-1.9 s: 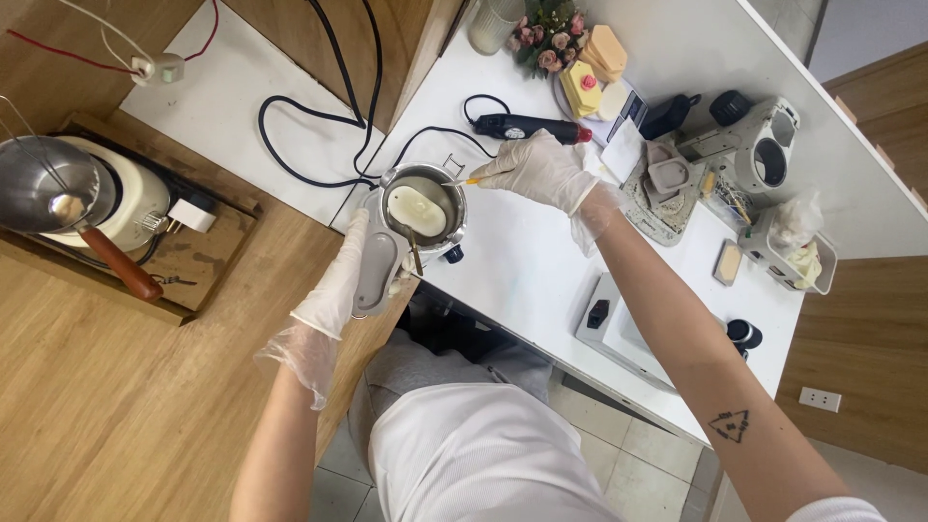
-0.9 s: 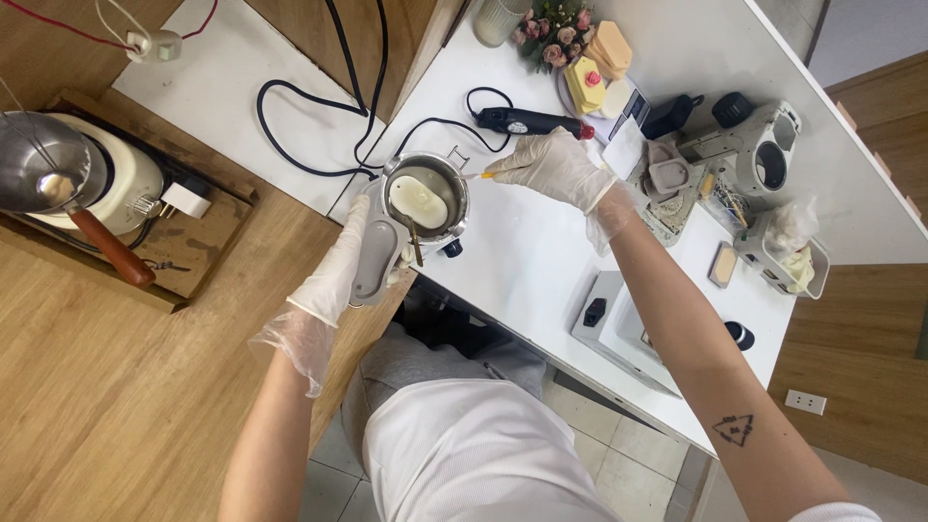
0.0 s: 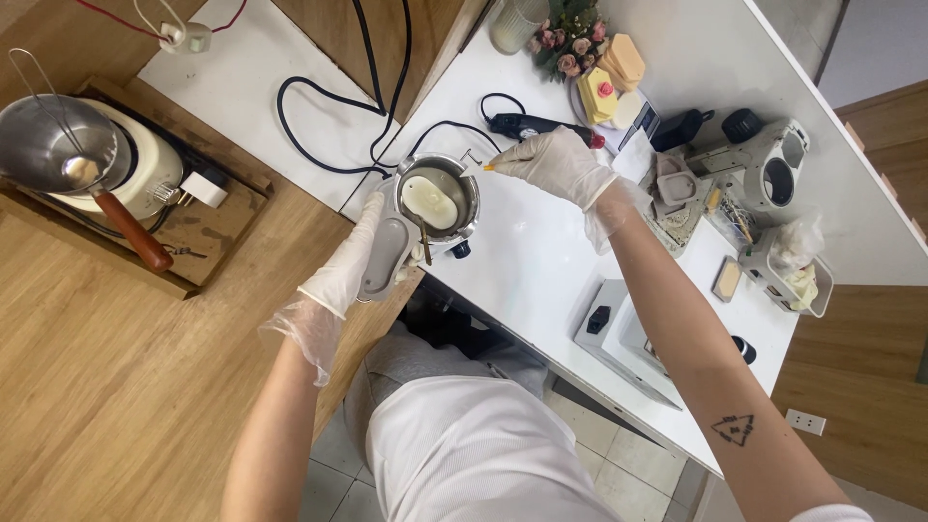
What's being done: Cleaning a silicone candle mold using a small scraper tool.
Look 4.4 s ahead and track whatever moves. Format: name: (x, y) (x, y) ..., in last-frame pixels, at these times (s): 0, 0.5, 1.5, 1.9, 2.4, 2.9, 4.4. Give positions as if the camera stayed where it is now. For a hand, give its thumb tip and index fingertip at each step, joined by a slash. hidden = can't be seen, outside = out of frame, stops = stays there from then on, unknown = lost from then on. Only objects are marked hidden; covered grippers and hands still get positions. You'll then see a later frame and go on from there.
gray oval-cavity silicone mold: (384, 255) (379, 255) (379, 260) (345, 232) (502, 170) (575, 202) (564, 190)
small yellow-handled scraper: (490, 167) (490, 160) (569, 156) (572, 169) (606, 164) (649, 162) hidden
left hand: (378, 192)/(409, 229) (372, 191)/(403, 223) (354, 199)/(386, 224) (283, 174)/(360, 188) (440, 89)/(530, 90) (609, 106)/(613, 143) (594, 136)/(620, 156)
right hand: (500, 173)/(498, 163) (500, 165)/(500, 156) (576, 168)/(575, 153) (575, 191)/(575, 158) (619, 192)/(613, 152) (705, 195)/(663, 142) (674, 206)/(701, 192)

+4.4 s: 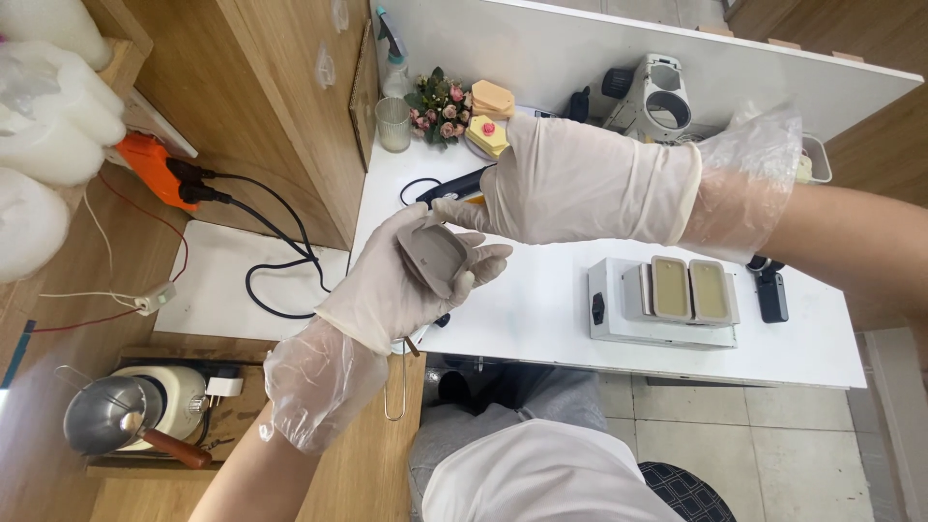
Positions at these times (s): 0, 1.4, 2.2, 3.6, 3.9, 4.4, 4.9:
gray oval-cavity silicone mold: (434, 257) (452, 267) (449, 272) (432, 257) (435, 269) (438, 282) (430, 285)
small yellow-handled scraper: hidden hidden hidden (488, 282) (501, 215) (486, 227) (481, 284)
left hand: (430, 205)/(453, 208) (448, 194)/(480, 217) (451, 201)/(466, 212) (405, 203)/(439, 188) (400, 207)/(459, 200) (423, 210)/(471, 219) (410, 214)/(468, 223)
right hand: (521, 213)/(531, 192) (493, 225)/(489, 208) (516, 223)/(483, 202) (515, 280)/(480, 272) (528, 223)/(500, 200) (528, 229)/(492, 217) (517, 281)/(481, 275)

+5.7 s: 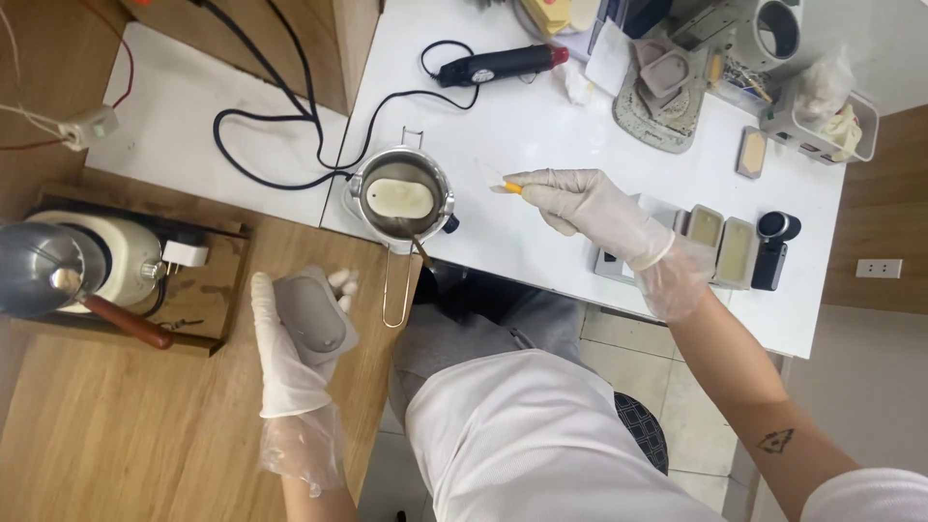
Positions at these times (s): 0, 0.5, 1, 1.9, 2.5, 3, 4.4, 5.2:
gray oval-cavity silicone mold: (315, 315) (369, 300) (368, 301) (354, 305) (337, 294) (372, 296) (419, 200) (413, 192)
small yellow-handled scraper: (515, 187) (437, 174) (458, 154) (448, 144) (493, 151) (504, 161) (470, 212) (451, 229)
left hand: (249, 277)/(318, 270) (336, 242)/(405, 255) (321, 253)/(391, 273) (301, 262)/(368, 283) (275, 257)/(343, 259) (317, 256)/(381, 256) (296, 152)/(426, 103) (309, 144)/(421, 94)
right hand: (529, 196)/(507, 187) (457, 183)/(428, 169) (487, 153)/(449, 142) (472, 153)/(439, 137) (507, 164)/(491, 145) (516, 176)/(502, 158) (549, 244)/(478, 184) (497, 252)/(457, 217)

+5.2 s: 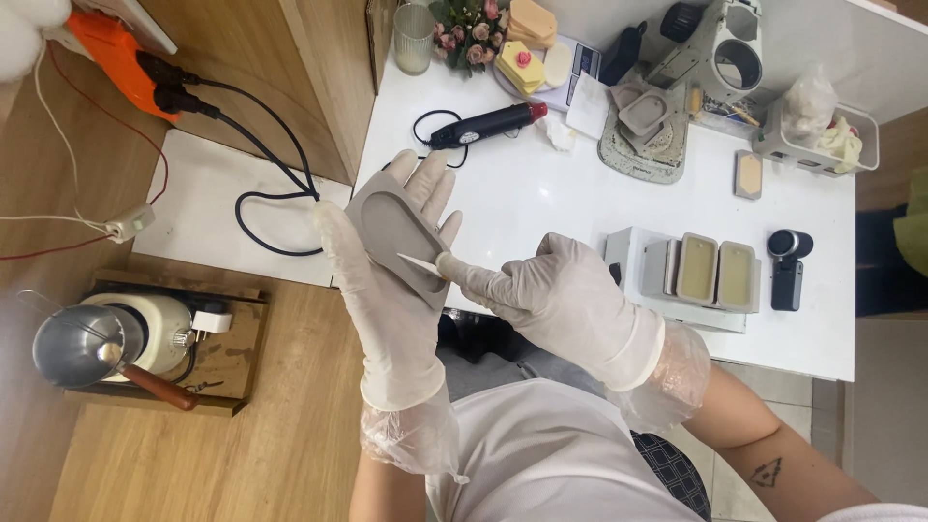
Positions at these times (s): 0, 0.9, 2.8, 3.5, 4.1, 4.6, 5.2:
gray oval-cavity silicone mold: (399, 242) (402, 245) hidden (385, 344) stops
small yellow-handled scraper: (439, 271) (446, 286) (501, 202) (446, 218) (452, 220) (458, 218) (462, 215)
right hand: (483, 289)/(442, 260) (479, 305)/(447, 284) (513, 209)/(501, 210) (459, 222)/(451, 212) (465, 226)/(457, 219) (470, 225)/(458, 218) (473, 223)/(466, 212)

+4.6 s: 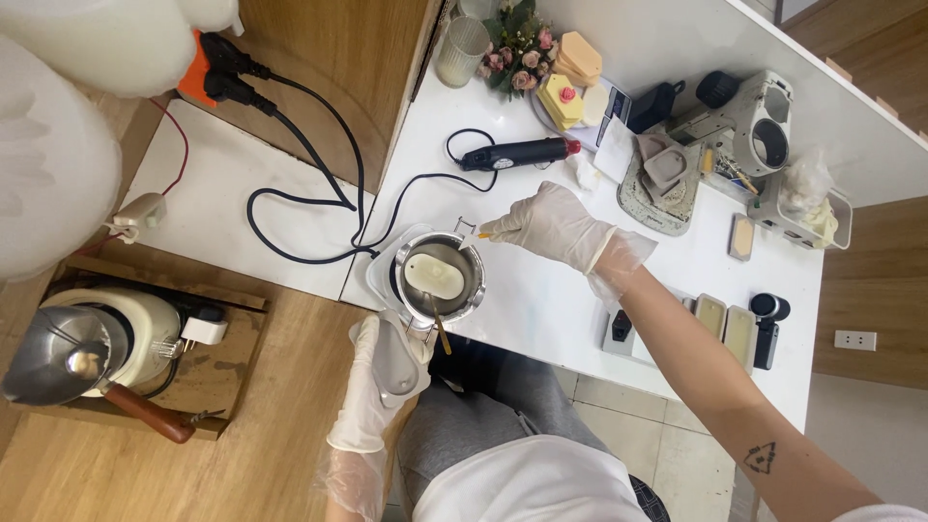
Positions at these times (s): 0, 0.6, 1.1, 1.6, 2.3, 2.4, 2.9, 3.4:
gray oval-cavity silicone mold: (396, 358) (397, 357) (387, 360) (331, 373) (524, 339) (567, 371) (642, 350) (686, 274)
small yellow-handled scraper: (484, 235) (491, 232) (535, 205) (585, 227) (641, 291) (667, 300) (669, 314) (683, 248)
left hand: (370, 321)/(393, 320) (369, 318)/(387, 314) (360, 317)/(391, 324) (291, 347)/(317, 328) (606, 391)/(478, 221) outside/(509, 239) (591, 439)/(594, 221) (670, 303)/(657, 102)
right hand: (497, 244)/(484, 235) (502, 243)/(494, 229) (542, 220)/(535, 198) (592, 248)/(587, 224) (651, 317)/(650, 272) (666, 327)/(669, 280) (673, 339)/(684, 292) (689, 286)/(714, 227)

